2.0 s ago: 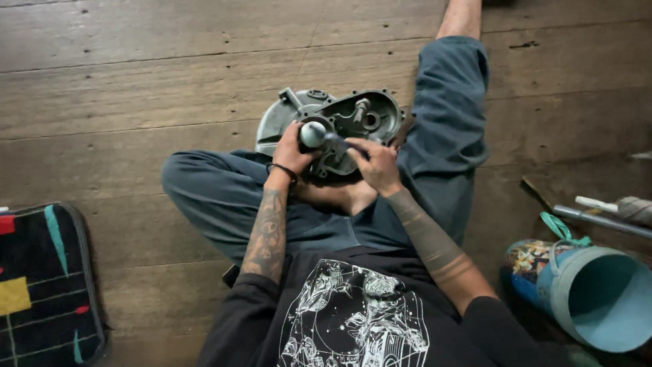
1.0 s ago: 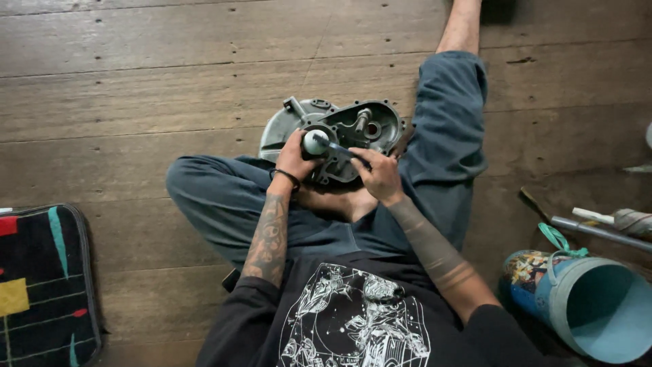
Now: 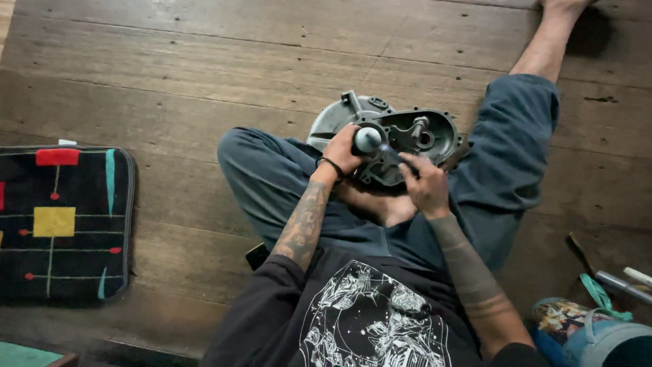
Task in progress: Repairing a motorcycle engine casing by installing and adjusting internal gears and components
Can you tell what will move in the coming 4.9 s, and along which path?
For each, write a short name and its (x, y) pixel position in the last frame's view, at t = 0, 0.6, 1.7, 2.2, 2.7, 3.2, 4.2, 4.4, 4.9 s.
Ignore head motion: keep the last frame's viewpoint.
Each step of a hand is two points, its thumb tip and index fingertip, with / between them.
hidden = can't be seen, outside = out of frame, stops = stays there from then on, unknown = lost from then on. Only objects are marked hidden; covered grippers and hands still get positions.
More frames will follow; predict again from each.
dark blue-handled wire brush: (392, 154) (390, 156) (397, 151) (401, 149) (399, 150) (402, 145) (406, 143) (449, 129) (474, 127)
left hand: (373, 161)/(364, 130) (367, 160)/(362, 129) (370, 161)/(359, 133) (370, 160)/(360, 122) (367, 158)/(361, 127) (368, 158)/(360, 128) (362, 156)/(360, 125) (362, 157)/(360, 124) (420, 155)/(415, 122)
right hand: (402, 165)/(400, 154) (399, 165)/(398, 157) (407, 161)/(408, 150) (410, 159)/(410, 150) (409, 160)/(409, 150) (413, 157)/(414, 147) (416, 155)/(415, 147) (457, 148)/(457, 140) (475, 146)/(463, 146)

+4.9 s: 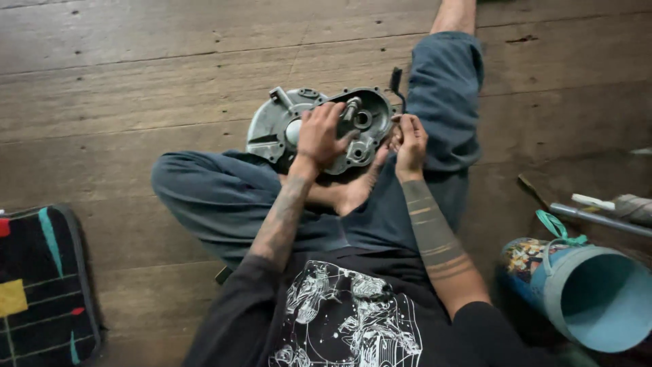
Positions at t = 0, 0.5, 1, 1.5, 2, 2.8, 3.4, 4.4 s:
dark blue-handled wire brush: (399, 97) (394, 99) (384, 130) (359, 138) (361, 139) (356, 148) stops
metal shaft with sector gear: (349, 112) (347, 107) (312, 139) (323, 157) (327, 160) (322, 162) (319, 167) (322, 175)
left hand: (357, 136)/(344, 105) (347, 113)/(337, 106) (315, 158)/(312, 141) (320, 177)/(319, 152) (321, 168)/(329, 152) (328, 174)/(325, 149) (323, 180)/(324, 144) (323, 191)/(318, 143)
right hand: (405, 116)/(395, 119) (400, 118)/(391, 120) (396, 124)/(387, 140) (359, 135)/(381, 139) (360, 135)/(382, 137) (358, 143)/(376, 143) (353, 149)/(374, 146) (355, 148)/(375, 147)

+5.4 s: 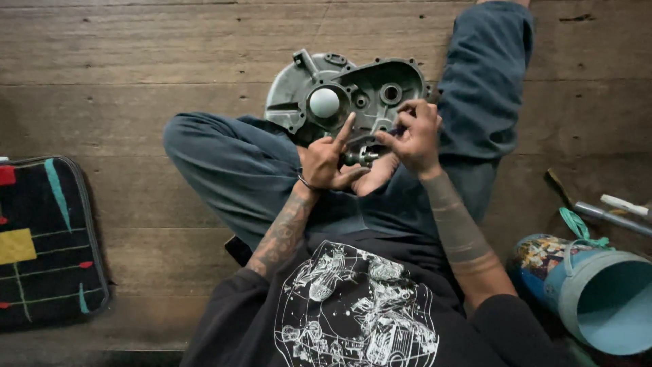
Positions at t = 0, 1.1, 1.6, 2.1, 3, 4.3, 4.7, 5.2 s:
dark blue-handled wire brush: (382, 137) (379, 127) (375, 128) (375, 128) (380, 120) (369, 132) (377, 126) (375, 132)
metal shaft with sector gear: (357, 157) (330, 135) (322, 127) (329, 135) (325, 130) (327, 132) (332, 134) (333, 137)
left hand: (367, 173)/(353, 116) (318, 145)/(328, 109) (307, 134)/(314, 131) (344, 148)/(319, 134) (294, 119)/(343, 122) (298, 119)/(340, 116) (318, 128)/(341, 121) (336, 146)/(342, 110)
right hand: (373, 135)/(398, 131) (387, 123)/(404, 127) (382, 123)/(397, 131) (383, 124)/(395, 132) (390, 116)/(402, 122) (390, 120)/(394, 128) (385, 121)/(394, 128) (384, 121)/(391, 128)

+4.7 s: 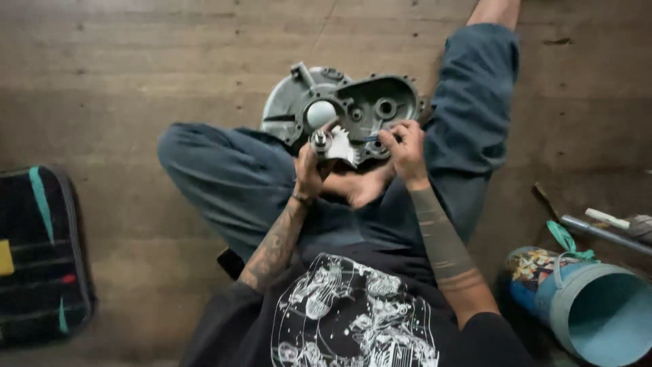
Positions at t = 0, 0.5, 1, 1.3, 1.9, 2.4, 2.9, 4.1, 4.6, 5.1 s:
dark blue-handled wire brush: (373, 138) (371, 143) (368, 146) (376, 148) (370, 136) (363, 149) (365, 154) (371, 135) (372, 139) (374, 145)
metal shaft with sector gear: (330, 145) (331, 148) (338, 150) (346, 153) (343, 152) (336, 148) (334, 148) (332, 151) (332, 148) (337, 146)
left hand: (316, 139)/(339, 133) (334, 156)/(340, 122) (341, 158)/(347, 125) (338, 162)/(349, 128) (335, 159)/(350, 126) (330, 157)/(341, 124) (334, 154)/(337, 119) (343, 152)/(345, 136) (341, 142)/(347, 120) (328, 159)/(336, 115)
right hand: (381, 133)/(390, 140) (380, 133)/(387, 140) (377, 140)/(386, 144) (382, 139)/(388, 144) (381, 128)/(386, 139) (372, 141)/(381, 146) (371, 148)/(383, 148) (379, 132)/(392, 139) (382, 131)/(395, 140) (383, 137)/(391, 142)

